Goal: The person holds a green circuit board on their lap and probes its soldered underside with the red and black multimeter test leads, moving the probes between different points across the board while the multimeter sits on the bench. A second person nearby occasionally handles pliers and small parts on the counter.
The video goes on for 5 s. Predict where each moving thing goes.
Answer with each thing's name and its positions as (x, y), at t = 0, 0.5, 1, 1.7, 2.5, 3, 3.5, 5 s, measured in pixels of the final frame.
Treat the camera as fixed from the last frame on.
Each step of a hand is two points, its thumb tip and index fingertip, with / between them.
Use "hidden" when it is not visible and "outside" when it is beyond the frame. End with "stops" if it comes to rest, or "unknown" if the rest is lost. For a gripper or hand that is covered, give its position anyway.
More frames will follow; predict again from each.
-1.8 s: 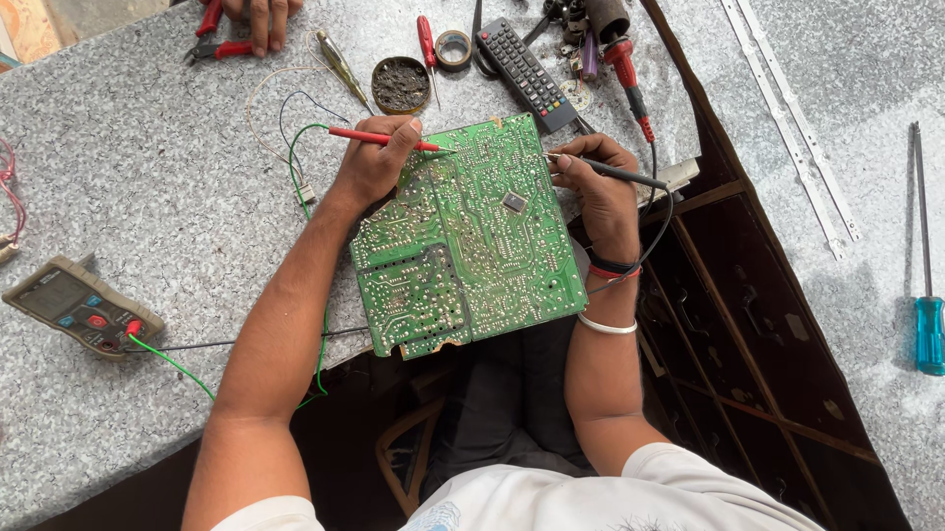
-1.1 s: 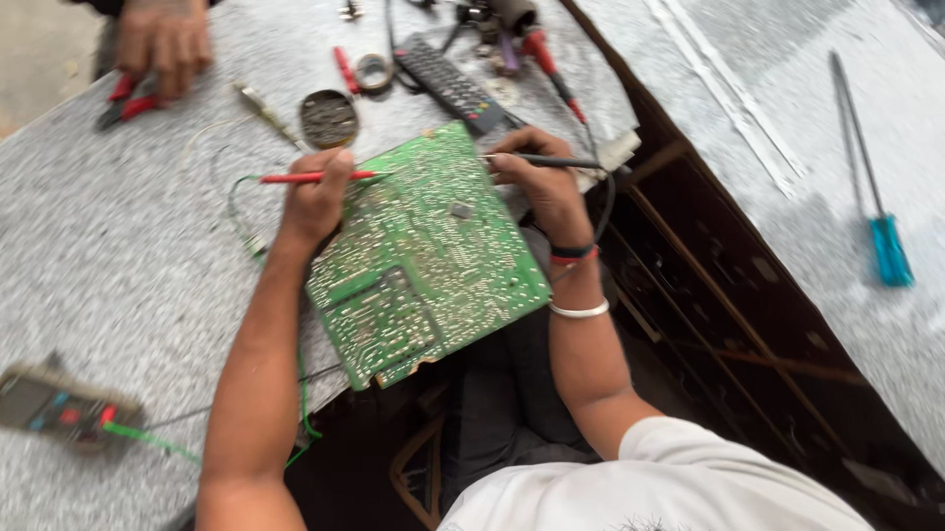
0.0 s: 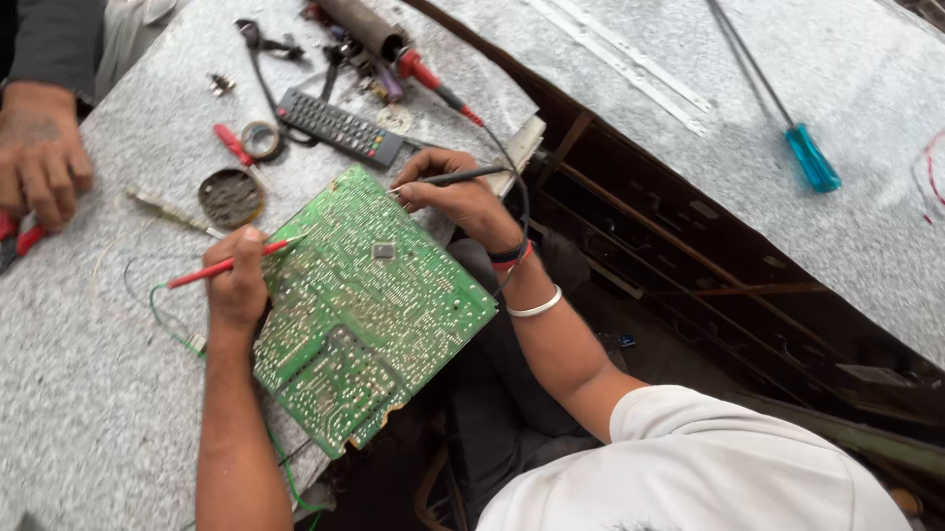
green circuit board: (366, 310) (372, 287) (370, 284) (371, 286) (372, 288) (372, 287) (369, 287) (377, 278)
red multimeter probe: (229, 264) (248, 243) (248, 236) stops
black multimeter probe: (450, 177) (452, 166) (451, 163) (448, 165) (451, 166) (444, 168) (440, 170) (464, 155)
left hand: (249, 232)/(261, 253) (264, 215)/(272, 245) (264, 209)/(271, 243) (264, 210)/(272, 242) (265, 213)/(278, 244) (263, 212)/(275, 243) (266, 212)/(273, 243) (261, 206)/(272, 232)
right hand: (405, 189)/(402, 182) (405, 176)/(403, 170) (406, 172)/(404, 168) (404, 173)/(405, 169) (405, 178)/(406, 174) (395, 178)/(397, 175) (393, 180)/(393, 179) (421, 154)/(424, 152)

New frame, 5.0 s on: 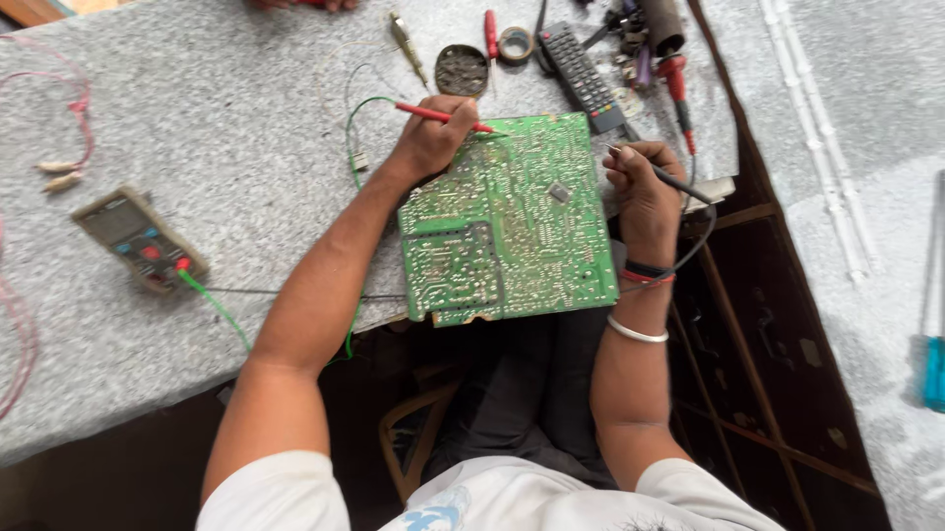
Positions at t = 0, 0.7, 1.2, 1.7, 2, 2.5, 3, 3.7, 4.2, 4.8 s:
green circuit board: (508, 221) (507, 218) (462, 210) (467, 210) (474, 211) (476, 209) (476, 212) (475, 211) (472, 216) (471, 224)
red multimeter probe: (444, 117) (441, 116) (405, 102) (421, 104) (426, 107) (419, 107) (422, 108) (423, 105) (419, 107) (411, 113)
black multimeter probe: (661, 174) (645, 176) (606, 175) (614, 166) (624, 160) (618, 164) (617, 167) (616, 168) (618, 171) (611, 181)
left hand: (474, 102)/(460, 128) (471, 98)/(457, 127) (440, 88)/(436, 116) (461, 105)/(477, 102) (465, 104)/(482, 113) (457, 94)/(476, 108) (458, 93)/(472, 112) (459, 92)/(470, 113) (458, 94)/(467, 112) (450, 97)/(455, 116)
right hand: (628, 149)/(630, 149) (601, 154)/(601, 150) (567, 152)/(566, 147) (580, 145)/(579, 144) (590, 134)/(586, 142) (587, 136)/(580, 142) (582, 139)/(574, 146) (578, 142)/(573, 146) (580, 147)/(574, 146) (578, 147)/(561, 154)

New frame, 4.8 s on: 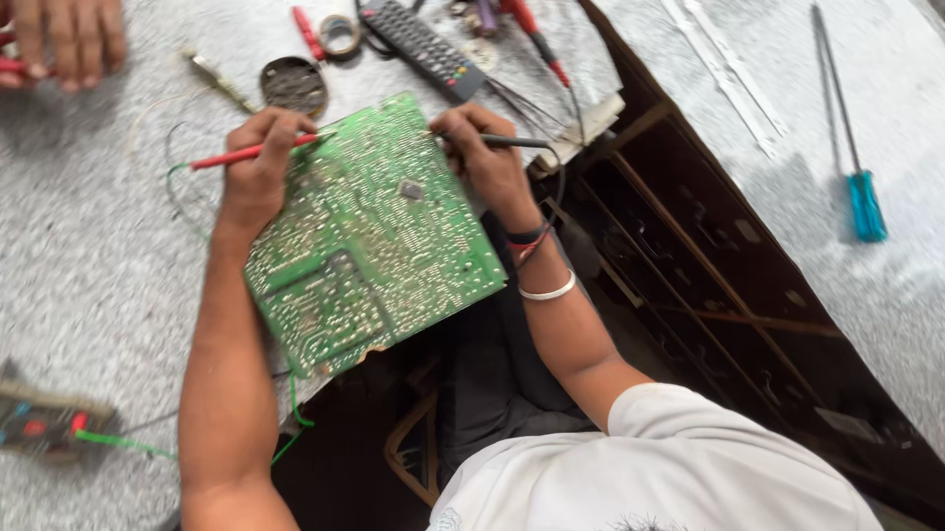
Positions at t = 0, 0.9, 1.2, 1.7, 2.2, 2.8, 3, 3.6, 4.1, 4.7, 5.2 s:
green circuit board: (375, 239) (376, 236) (371, 226) (372, 224) (374, 229) (375, 234) (375, 239) (351, 263) (375, 238) (375, 225) (376, 224)
red multimeter probe: (257, 150) (255, 153) (267, 147) (268, 146) (268, 141) (265, 146) (260, 150) (244, 161) (256, 154) (268, 138) (271, 136)
black multimeter probe: (496, 140) (491, 123) (504, 128) (503, 127) (500, 126) (495, 134) (494, 139) (622, 155) (488, 142) (496, 137) (495, 126)
left hand: (291, 117)/(309, 133) (290, 128)/(301, 133) (301, 123)/(316, 133) (302, 127)/(319, 134) (307, 117)/(320, 130) (301, 117)/(313, 132) (300, 121)/(311, 136) (282, 129)/(290, 147) (295, 126)/(305, 142) (301, 112)/(315, 128) (307, 110)/(319, 129)
right hand: (449, 119)/(436, 130) (452, 125)/(446, 109) (458, 123)/(450, 114) (457, 126)/(450, 122) (457, 123)/(448, 120) (452, 133)/(445, 126) (447, 135)/(445, 130) (639, 145)/(640, 85) (457, 109)/(438, 89) (458, 107)/(438, 94) (458, 84)/(443, 76)

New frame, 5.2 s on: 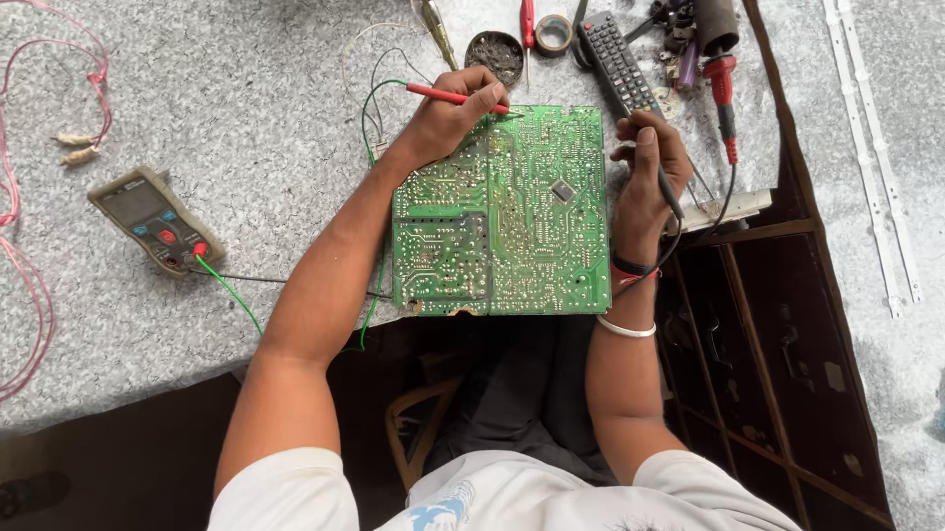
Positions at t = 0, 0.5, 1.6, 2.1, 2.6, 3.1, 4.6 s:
left hand: (502, 91)/(497, 110) (502, 91)/(497, 110) (499, 97)/(494, 92) (493, 97)/(489, 94) (487, 95)/(476, 115) unknown
right hand: (648, 128)/(635, 114) (630, 132)/(633, 117) (618, 144)/(609, 142) (611, 148)/(605, 147) (630, 151)/(615, 152) (618, 138)/(608, 143) (661, 143)/(623, 131)

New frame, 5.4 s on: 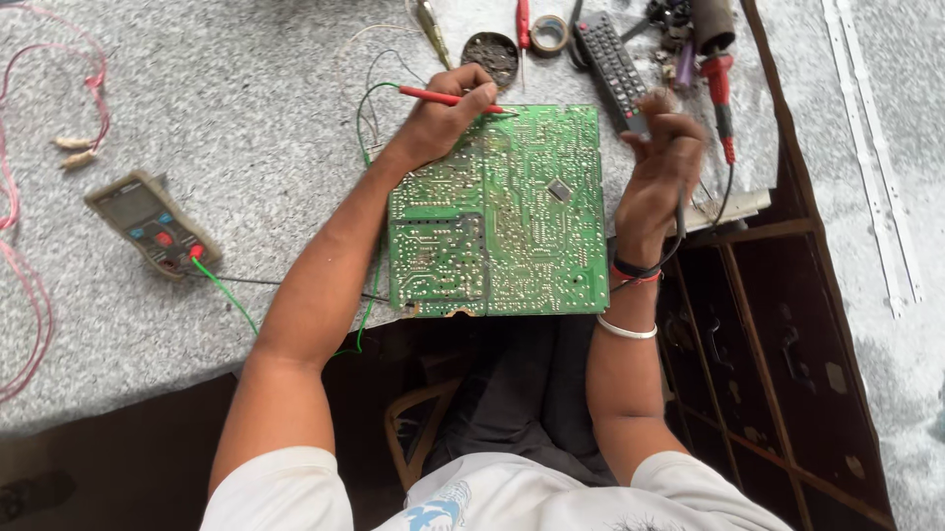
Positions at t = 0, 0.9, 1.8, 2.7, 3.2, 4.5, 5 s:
black multimeter probe: (681, 199) (658, 185) (656, 187) (660, 197) (666, 199) (651, 197) (654, 197)
right hand: (683, 141)/(657, 121) (645, 131)/(620, 126) (641, 132)/(619, 126) (648, 138)/(620, 128) (672, 151)/(630, 122) (612, 149)/(611, 177) (612, 152)/(613, 178)

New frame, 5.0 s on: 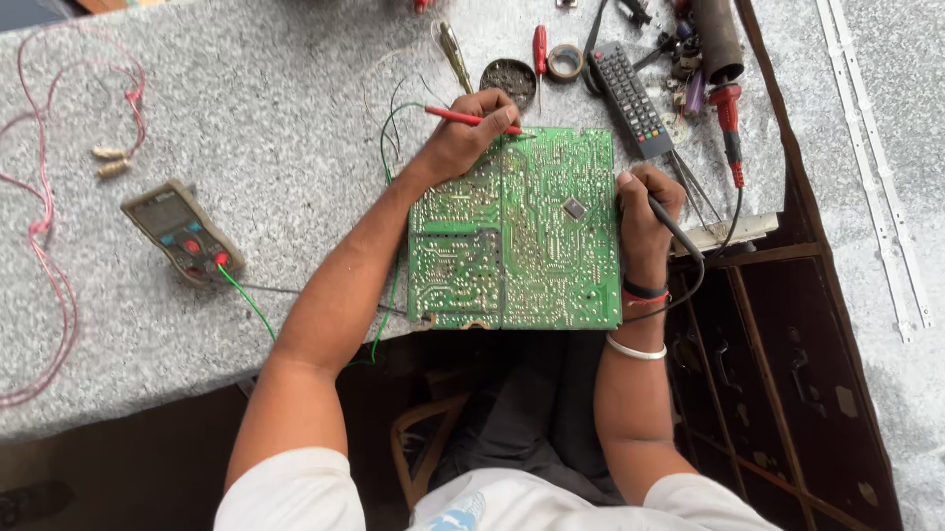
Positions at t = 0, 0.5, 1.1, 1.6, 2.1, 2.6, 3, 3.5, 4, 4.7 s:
black multimeter probe: (666, 218) (662, 208) (666, 164) (663, 179) (650, 192) (656, 189) (652, 190) (659, 194) (659, 194) (666, 190)
left hand: (515, 112)/(512, 128) (516, 112)/(510, 130) (507, 100)/(506, 117) stops
right hand: (625, 174)/(626, 199) (621, 164)/(628, 193) (617, 121)/(621, 153) (611, 137)/(625, 173) (612, 138)/(619, 183) (614, 141)/(621, 184) (617, 137)/(615, 183) (614, 150)/(619, 193) (619, 143)/(617, 185) (626, 141)/(616, 181)

